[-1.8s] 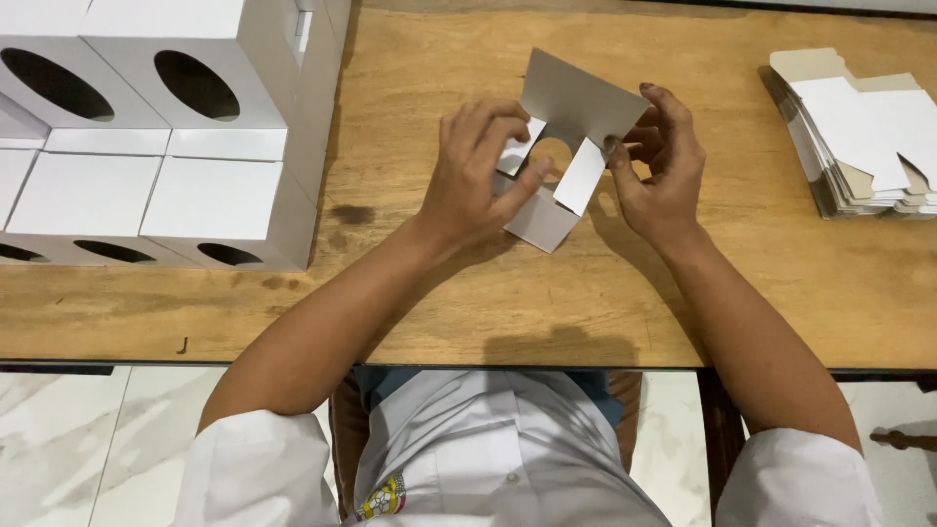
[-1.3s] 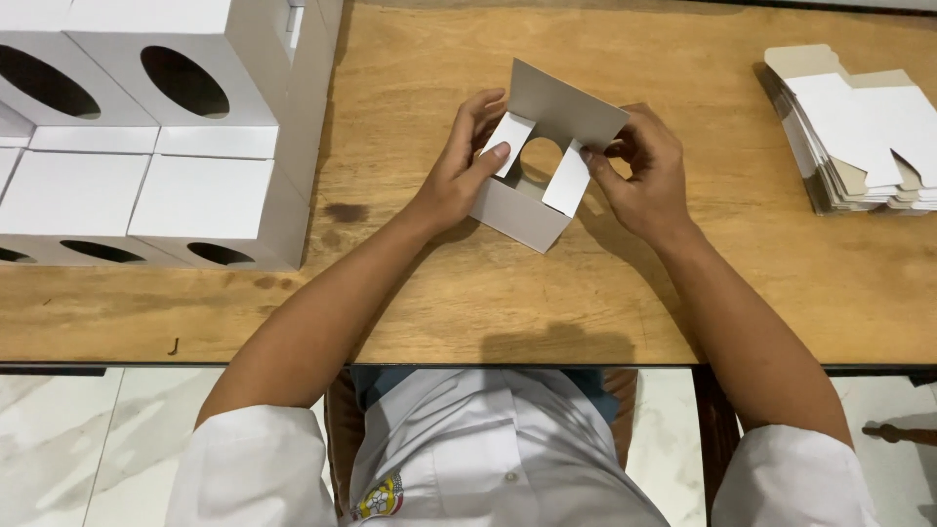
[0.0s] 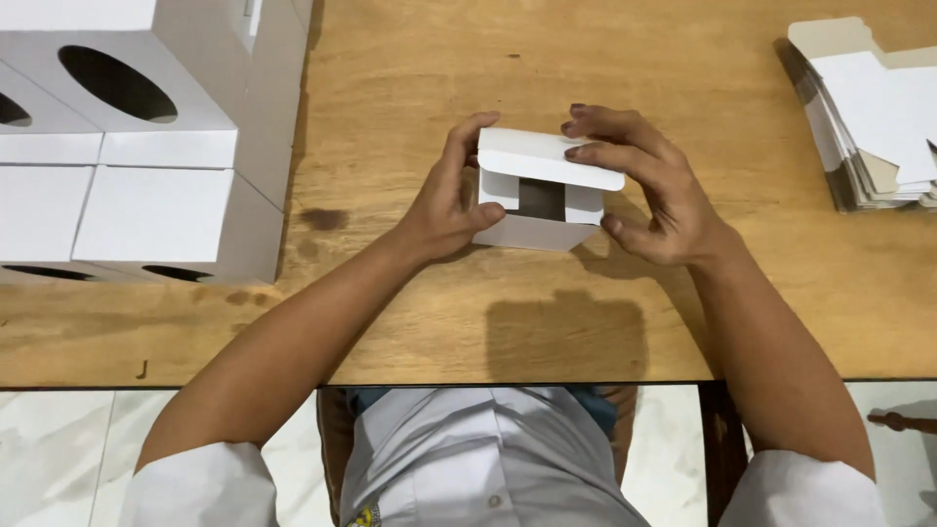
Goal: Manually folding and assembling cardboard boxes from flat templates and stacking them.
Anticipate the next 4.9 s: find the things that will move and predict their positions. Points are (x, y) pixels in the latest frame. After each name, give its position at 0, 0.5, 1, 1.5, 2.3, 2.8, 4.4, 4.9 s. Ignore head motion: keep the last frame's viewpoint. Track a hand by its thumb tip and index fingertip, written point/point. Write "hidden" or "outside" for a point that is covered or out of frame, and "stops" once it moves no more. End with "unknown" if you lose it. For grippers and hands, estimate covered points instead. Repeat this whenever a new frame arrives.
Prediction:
white cardboard box with oval window: (542, 193) (543, 190) (545, 190) (544, 192) (582, 187) (534, 183) outside outside
left hand: (504, 209)/(495, 117) (528, 230)/(511, 132) (496, 196)/(522, 146) (507, 200)/(520, 137) (537, 239)/(540, 165) (496, 228)/(505, 168) outside outside
right hand: (604, 211)/(573, 156) (566, 207)/(559, 197) (581, 207)/(568, 200) (568, 233)/(564, 214) (617, 229)/(602, 172) (599, 231)/(579, 173) unknown

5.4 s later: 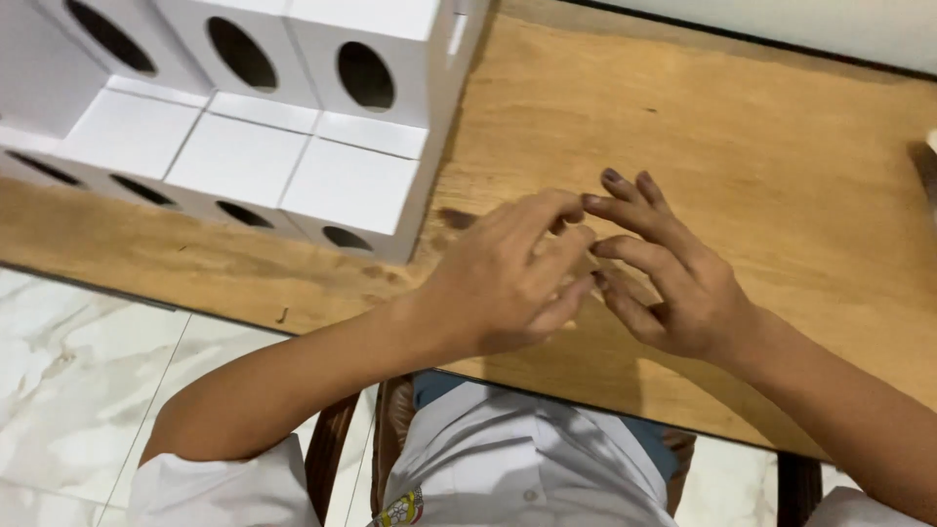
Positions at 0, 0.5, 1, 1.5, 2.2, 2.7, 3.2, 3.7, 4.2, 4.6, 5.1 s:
white cardboard box with oval window: outside outside outside outside (779, 310) (885, 248) outside outside outside outside outside
left hand: (588, 275)/(580, 236) (889, 349)/(928, 323) (824, 329)/(843, 289) (738, 199)/(701, 144) (678, 153)/(735, 204) (737, 211)/(701, 117) (901, 221)/outside (892, 244)/outside (843, 166)/(862, 104) (779, 165)/(917, 97) (794, 210)/outside
right hand: (604, 279)/(598, 250) outside outside outside (725, 314)/(777, 221) (816, 249)/outside (822, 209)/outside (839, 276)/outside outside (813, 286)/(850, 208) (798, 218)/outside

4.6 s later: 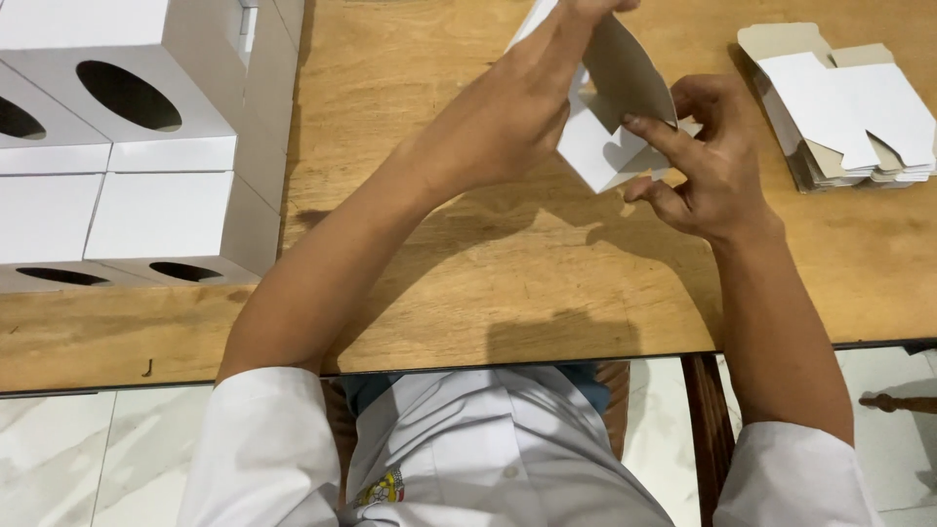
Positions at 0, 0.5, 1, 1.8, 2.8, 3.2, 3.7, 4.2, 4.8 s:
white cardboard box with oval window: (608, 102) (608, 101) (602, 113) (657, 70) (653, 72) (652, 73) (649, 76) (640, 74) (617, 65)
left hand: (556, 85)/outside (579, 125)/(665, 40) (611, 129)/(656, 58) (625, 70)/(573, 2) (607, 135)/(640, 59) (609, 134)/(639, 62) (602, 131)/(630, 54) (598, 146)/(628, 75) (626, 129)/(601, 101)
right hand: (626, 193)/(635, 111) (628, 133)/(769, 70) (646, 117)/(828, 77) (716, 101)/(788, 59) (662, 117)/(690, 94) (664, 113)/(699, 102) (678, 119)/(690, 101) (652, 104)/(704, 73) (644, 120)/(662, 105)

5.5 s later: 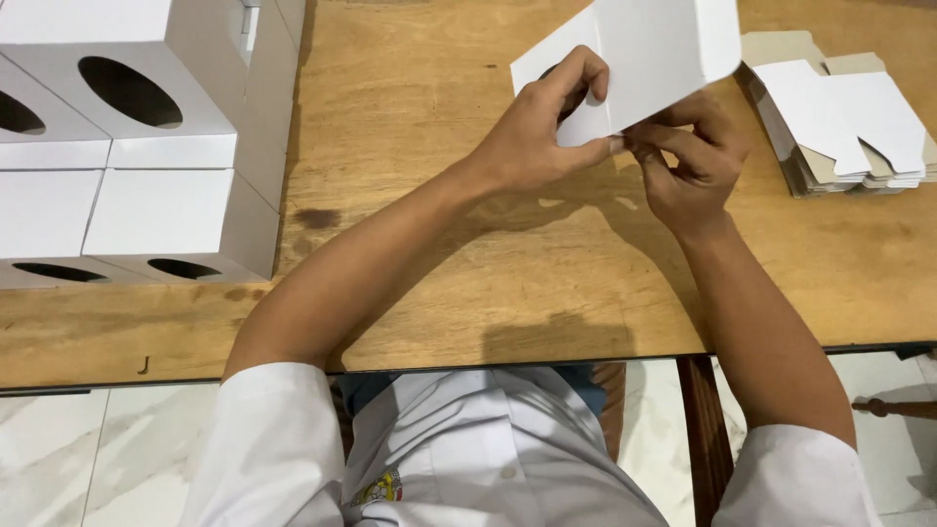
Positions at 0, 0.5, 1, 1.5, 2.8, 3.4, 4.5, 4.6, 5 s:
white cardboard box with oval window: (608, 76) (558, 161) (531, 153) (536, 147) (561, 171) (560, 169) (557, 169) (557, 169) (565, 170)
left hand: (618, 140)/(594, 103) (541, 74)/(576, 90) (530, 51)/(497, 57) (547, 185)/(529, 175) (556, 151)/(583, 75) (551, 130)/(569, 102) (533, 171)/(572, 112) (533, 171)/(572, 112) (541, 177)/(577, 117)
right hand: (645, 129)/(638, 134) (663, 143)/(634, 128) (583, 160)/(580, 148) (585, 155)/(575, 156) (633, 132)/(622, 123) (619, 157)/(624, 124) (584, 172)/(584, 158) (582, 170)/(588, 160) (591, 174)/(576, 162)

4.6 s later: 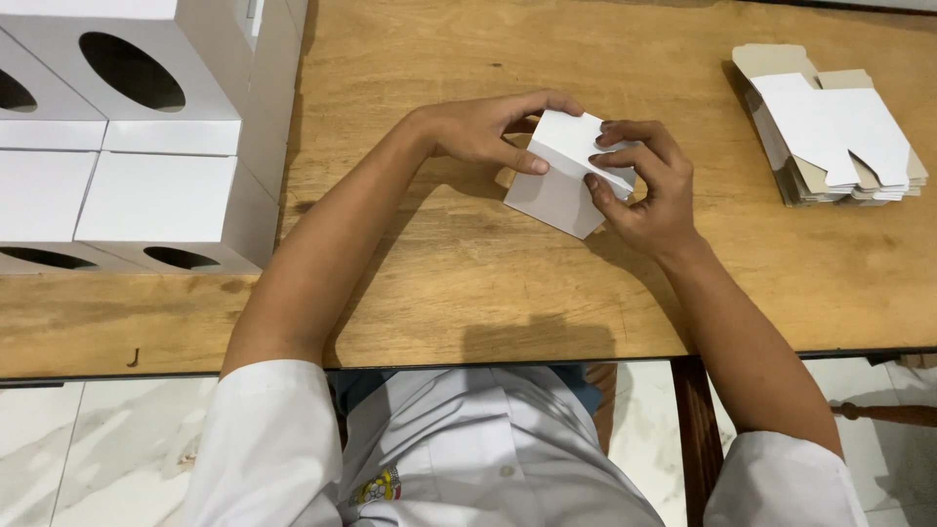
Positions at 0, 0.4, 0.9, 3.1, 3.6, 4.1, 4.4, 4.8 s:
white cardboard box with oval window: (568, 170) (575, 171) (578, 163) hidden hidden outside stops

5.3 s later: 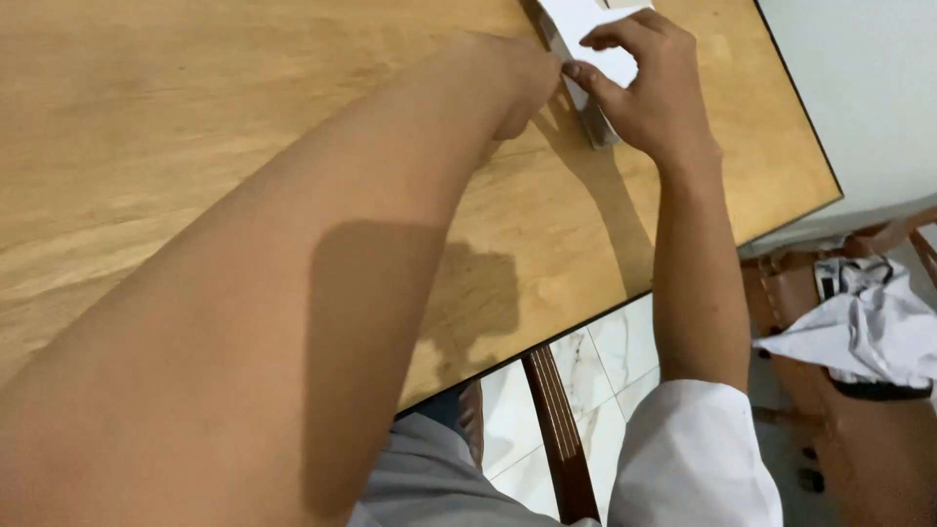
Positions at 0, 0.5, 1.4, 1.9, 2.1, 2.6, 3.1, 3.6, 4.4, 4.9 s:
white cardboard box with oval window: (600, 32) (638, 42) (245, 251) (91, 244) (119, 248) (42, 345) (18, 355) outside (1, 437) outside
left hand: (507, 123)/(537, 93) (539, 100)/(536, 85) (217, 155)/(244, 43) outside (67, 338)/outside (196, 305)/outside (103, 377)/outside outside (22, 353)/outside unknown
right hand: (571, 68)/(587, 49) (611, 80)/(606, 82) (360, 260)/(225, 138) (205, 198)/outside (203, 162)/outside (271, 234)/(282, 133) (345, 214)/(387, 146) (336, 316)/(351, 198) (254, 316)/(236, 225) (268, 297)/(244, 204)

